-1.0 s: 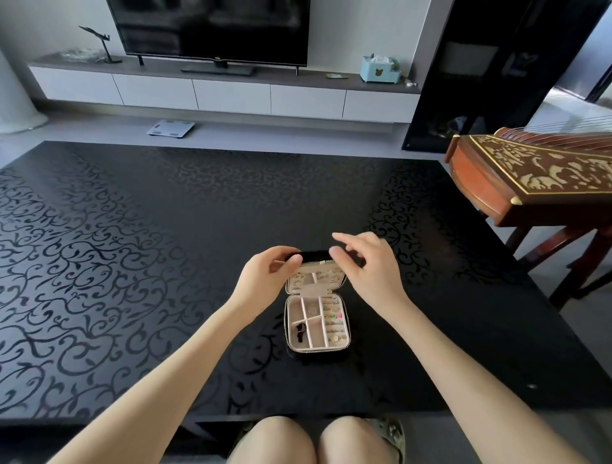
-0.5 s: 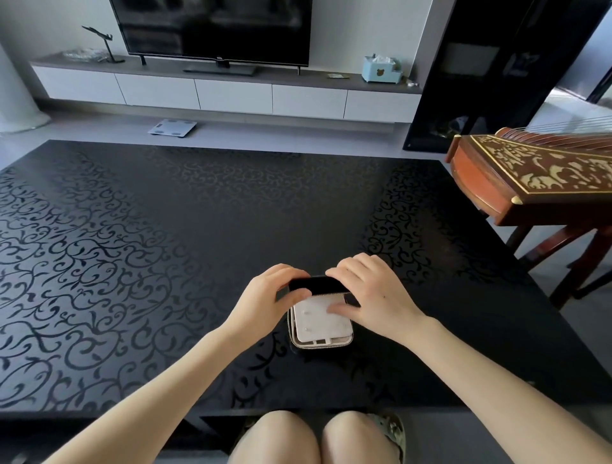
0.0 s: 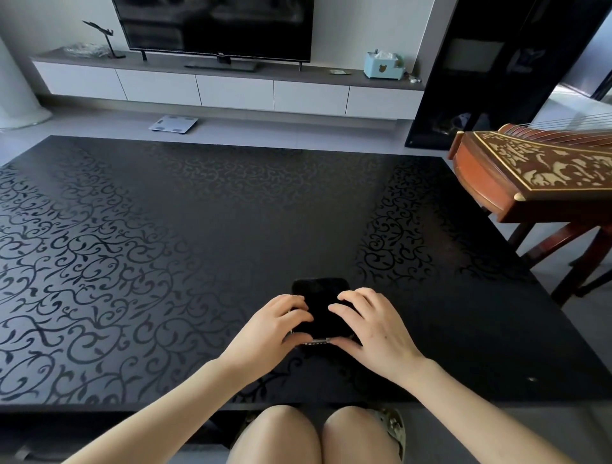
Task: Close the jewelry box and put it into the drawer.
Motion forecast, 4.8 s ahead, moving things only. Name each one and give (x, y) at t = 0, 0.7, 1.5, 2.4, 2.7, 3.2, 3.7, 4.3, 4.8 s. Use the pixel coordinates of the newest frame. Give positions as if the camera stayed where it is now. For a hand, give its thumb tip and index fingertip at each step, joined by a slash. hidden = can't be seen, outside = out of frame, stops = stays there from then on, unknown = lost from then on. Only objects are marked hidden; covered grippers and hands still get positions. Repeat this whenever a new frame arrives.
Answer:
black zippered jewelry box: (320, 311) (320, 311) (317, 319) (319, 284) (307, 268) (294, 282) (267, 295) (173, 355) outside
black drawer with metal handle: hidden hidden hidden hidden hidden (69, 445) (69, 445) (69, 445) (46, 462)
left hand: (312, 333)/(311, 322) (304, 339)/(307, 329) (323, 315)/(315, 299) (327, 288)/(300, 264) (317, 263)/(289, 247) (284, 266)/(295, 276) (263, 272)/(270, 278) (164, 332)/(161, 326) outside
right hand: (332, 331)/(333, 304) (337, 336)/(336, 319) (327, 338)/(329, 276) (344, 237)/(350, 247) (356, 270)/(351, 275) (339, 255)/(329, 257) (289, 300)/(305, 318) (180, 338)/(207, 319) outside

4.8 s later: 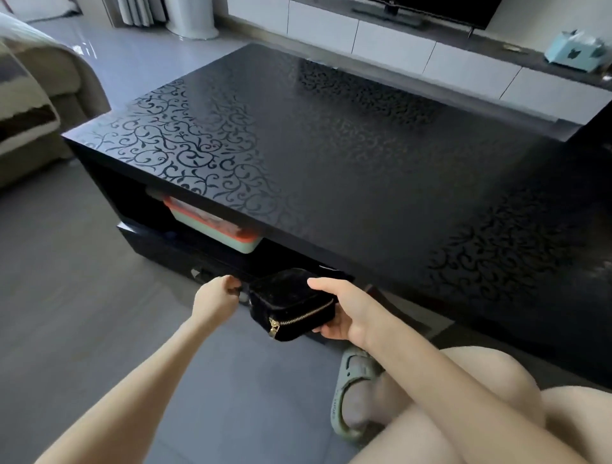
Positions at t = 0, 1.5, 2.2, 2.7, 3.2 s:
black zippered jewelry box: (291, 303) (294, 318) (272, 351) (281, 316) hidden
black drawer with metal handle: (220, 282) (204, 298) (194, 328) (198, 303) (220, 284)
left hand: (231, 293)/(238, 289) (214, 364)/(232, 316) (179, 392)/(215, 344) (214, 347)/(230, 307) (254, 306)/(255, 292)
right hand: (305, 285)/(304, 295) (301, 303)/(303, 304) (290, 340)/(285, 335) (274, 330)/(269, 327) (291, 331)/(284, 322)

